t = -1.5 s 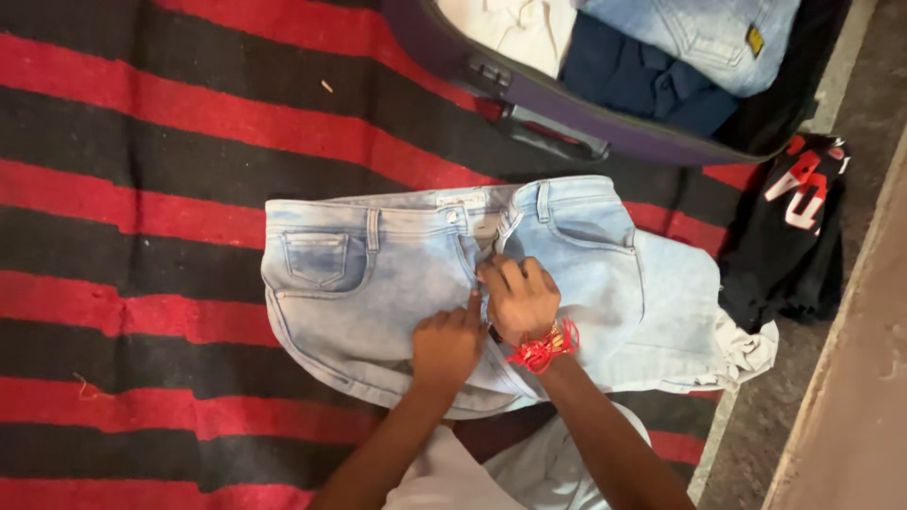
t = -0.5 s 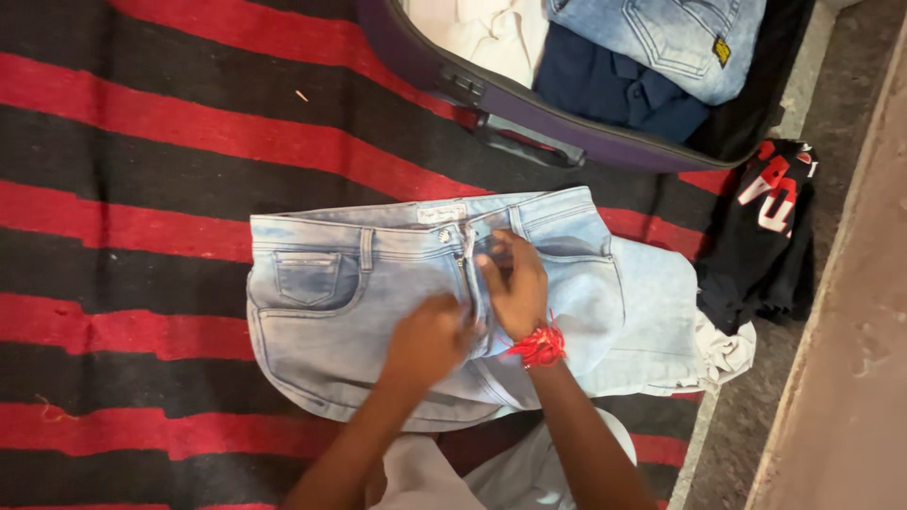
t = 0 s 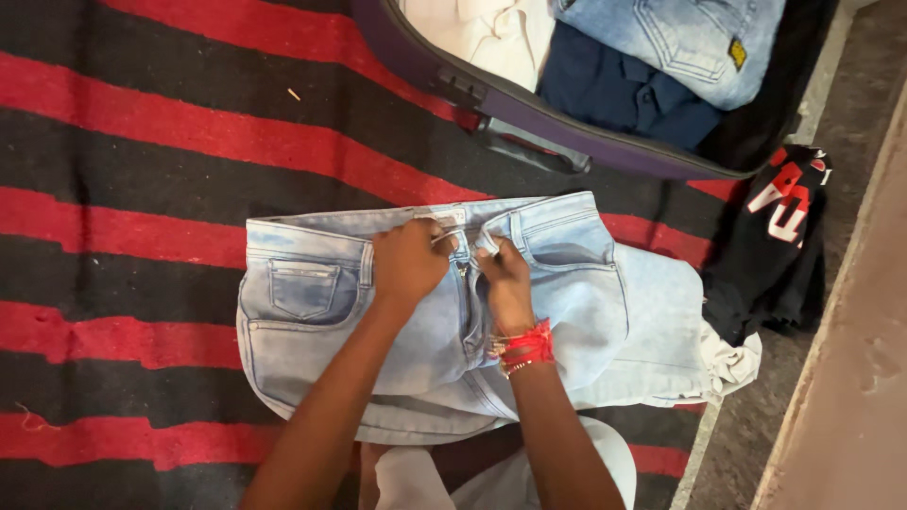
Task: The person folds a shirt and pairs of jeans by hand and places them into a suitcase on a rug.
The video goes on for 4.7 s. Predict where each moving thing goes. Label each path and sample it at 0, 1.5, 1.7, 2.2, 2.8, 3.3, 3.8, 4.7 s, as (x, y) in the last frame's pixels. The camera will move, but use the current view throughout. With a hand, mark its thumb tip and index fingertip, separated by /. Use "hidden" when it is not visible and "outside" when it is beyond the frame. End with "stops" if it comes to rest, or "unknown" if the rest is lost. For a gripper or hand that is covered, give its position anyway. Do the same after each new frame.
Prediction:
light blue faded jeans with orange patch: (456, 312) (462, 323) (464, 325) (462, 324) (458, 325) (466, 310) (461, 306) (358, 275)
left hand: (454, 239)/(439, 238) (467, 242)/(469, 259) (464, 259)/(455, 265) (458, 254)/(454, 243) (460, 245)/(453, 244) (458, 245)/(447, 229) (369, 207)/(345, 185) (143, 301)/(106, 320)
right hand: (475, 251)/(472, 238) (464, 268)/(476, 251) (461, 265)/(472, 256) (462, 265)/(477, 248) (460, 268)/(477, 263) (498, 261)/(505, 244) (565, 225)/(606, 201) (586, 305)/(604, 259)

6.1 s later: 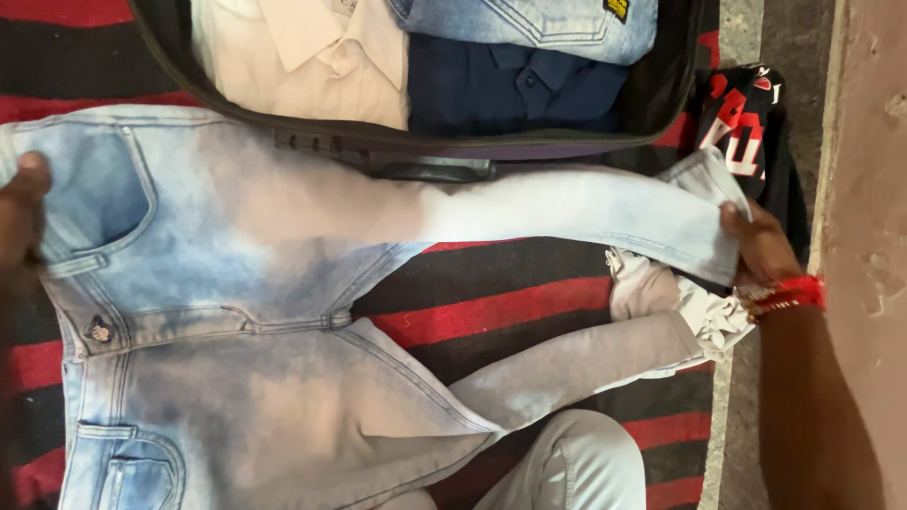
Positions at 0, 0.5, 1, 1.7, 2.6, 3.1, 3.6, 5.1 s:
light blue faded jeans with orange patch: (319, 305) (309, 299) (298, 342) (300, 331) (324, 348) (331, 356) (315, 367) (323, 291)
right hand: (724, 208)/(711, 201) (720, 218)/(726, 196) (690, 385)/(703, 356) (667, 375)/(710, 365) (628, 293)/(672, 275) (677, 281)/(703, 274) (658, 397)/(655, 413) (691, 189)/(711, 190)

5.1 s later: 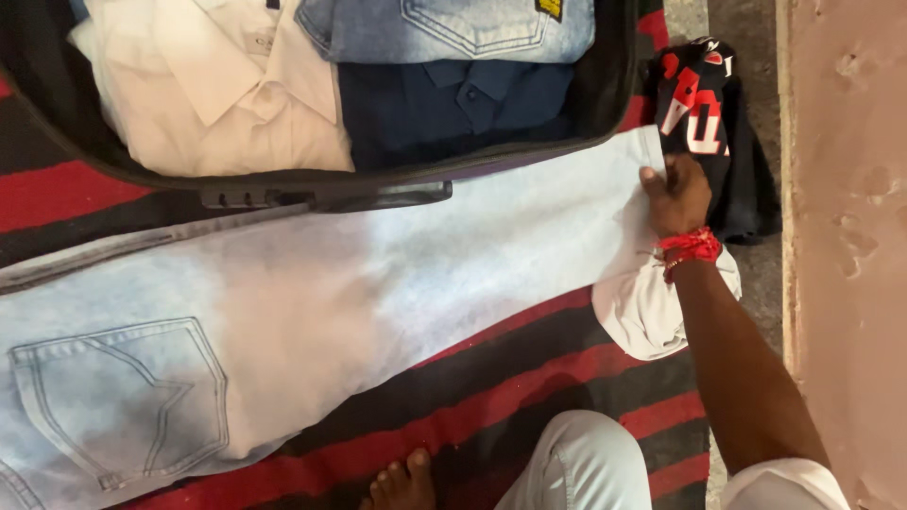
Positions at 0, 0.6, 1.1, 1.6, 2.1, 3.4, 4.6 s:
light blue faded jeans with orange patch: (305, 319) (302, 305) (308, 298) (300, 309) (285, 362) (299, 399) (253, 404)
left hand: (418, 459)/(408, 471) (419, 448)/(391, 453) (412, 484)/(397, 466) (404, 481)/(384, 468) (407, 476)/(391, 469) (536, 346)/(548, 313) (528, 369)/(488, 315)
right hand: (646, 172)/(665, 171) (628, 195)/(656, 198) (642, 241)/(655, 236) (688, 265)/(691, 259) (639, 335)/(641, 330) (606, 360)/(605, 340) (536, 338)/(550, 314)

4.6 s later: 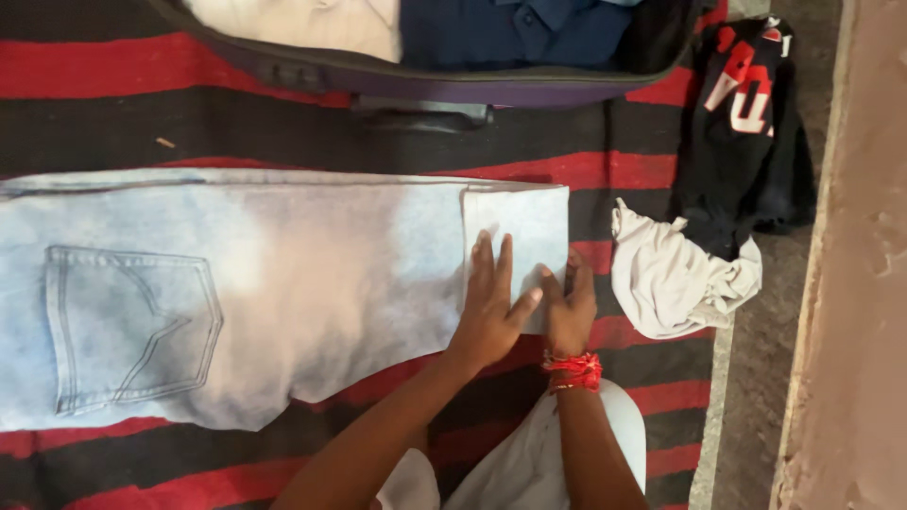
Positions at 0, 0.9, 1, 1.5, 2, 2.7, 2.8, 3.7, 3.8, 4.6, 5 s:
light blue faded jeans with orange patch: (269, 290) (184, 286) (188, 286) (167, 289) (196, 287) (150, 297) (141, 303) (147, 306) (112, 322) outside outside
left hand: (536, 293)/(503, 240) (356, 244)/(358, 228) (356, 256)/(347, 246) (398, 284)/(358, 237) (408, 282)/(354, 223) (300, 251)/(341, 225) (273, 252)/(315, 227) (279, 268)/(211, 216) (228, 273)/(187, 221) outside outside
right hand: (546, 272)/(563, 252) (357, 320)/(365, 267) (376, 304)/(380, 264) (416, 238)/(450, 194) (445, 276)/(440, 250) (298, 355)/(303, 283) (268, 371)/(272, 301) (323, 299)/(326, 269) (276, 331)/(279, 287) (62, 442)/(40, 368) (113, 356)/(130, 301)

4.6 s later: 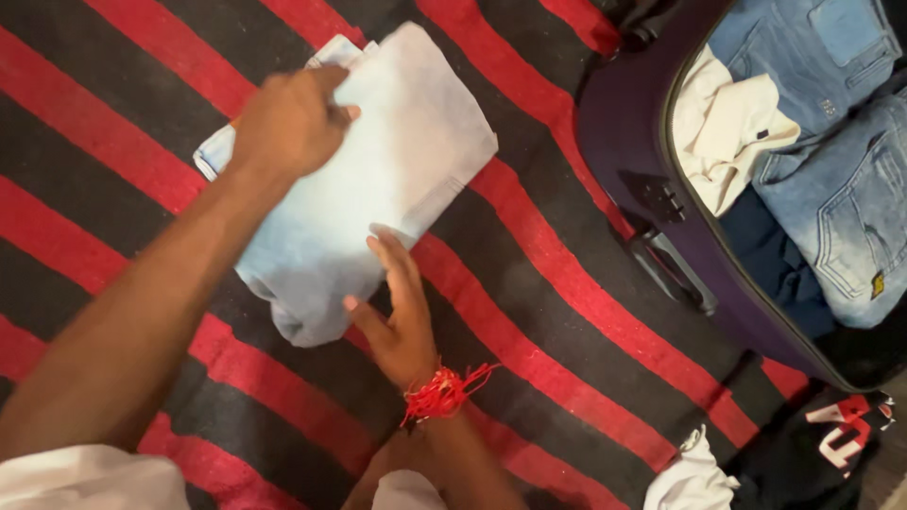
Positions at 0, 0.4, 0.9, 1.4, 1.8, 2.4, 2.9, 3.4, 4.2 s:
light blue faded jeans with orange patch: (354, 184) (343, 160) (342, 172) (550, 349) (586, 354) (581, 343) (556, 360) (557, 366) (560, 371)
left hand: (349, 114)/(338, 80) (328, 85)/(309, 66) (323, 118)/(295, 97) (433, 272)/(457, 277) (555, 359)/(546, 290) (538, 321)/(520, 268) (517, 303)/(479, 283) (520, 312)/(483, 285) (525, 317)/(495, 300)
right hand: (346, 301)/(372, 241) (373, 260)/(390, 228) (355, 224)/(366, 184) (575, 464)/(562, 410) (542, 427)/(573, 383) (629, 387)/(672, 384) (617, 399)/(611, 379) (605, 412)/(608, 389) (616, 412)/(623, 393)

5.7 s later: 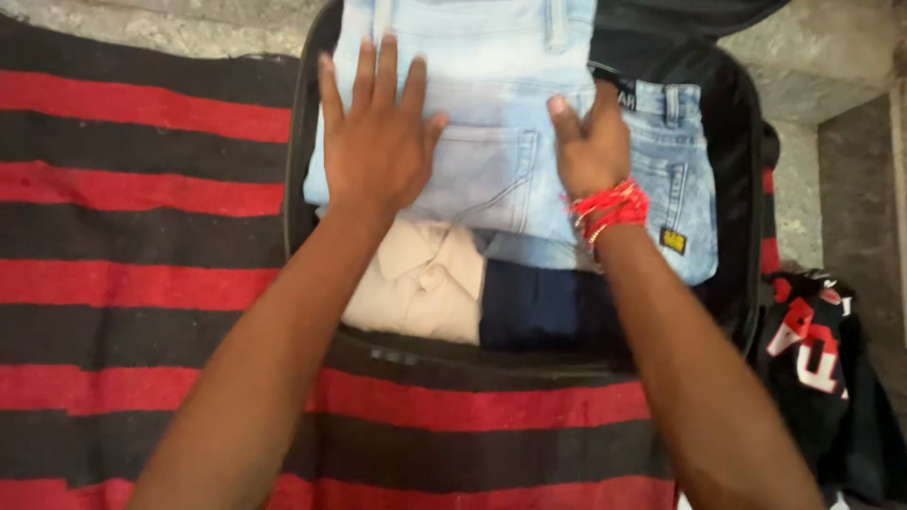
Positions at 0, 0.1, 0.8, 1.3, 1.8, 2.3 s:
left hand: (442, 116)/(416, 54) (440, 116)/(413, 51) (447, 127)/(404, 41) (455, 109)/(400, 33) (449, 105)/(396, 33) (477, 112)/(419, 59)
right hand: (553, 102)/(578, 90) (547, 99)/(594, 63) (527, 98)/(534, 51) (497, 116)/(537, 52) (498, 116)/(534, 50) (496, 120)/(539, 44)

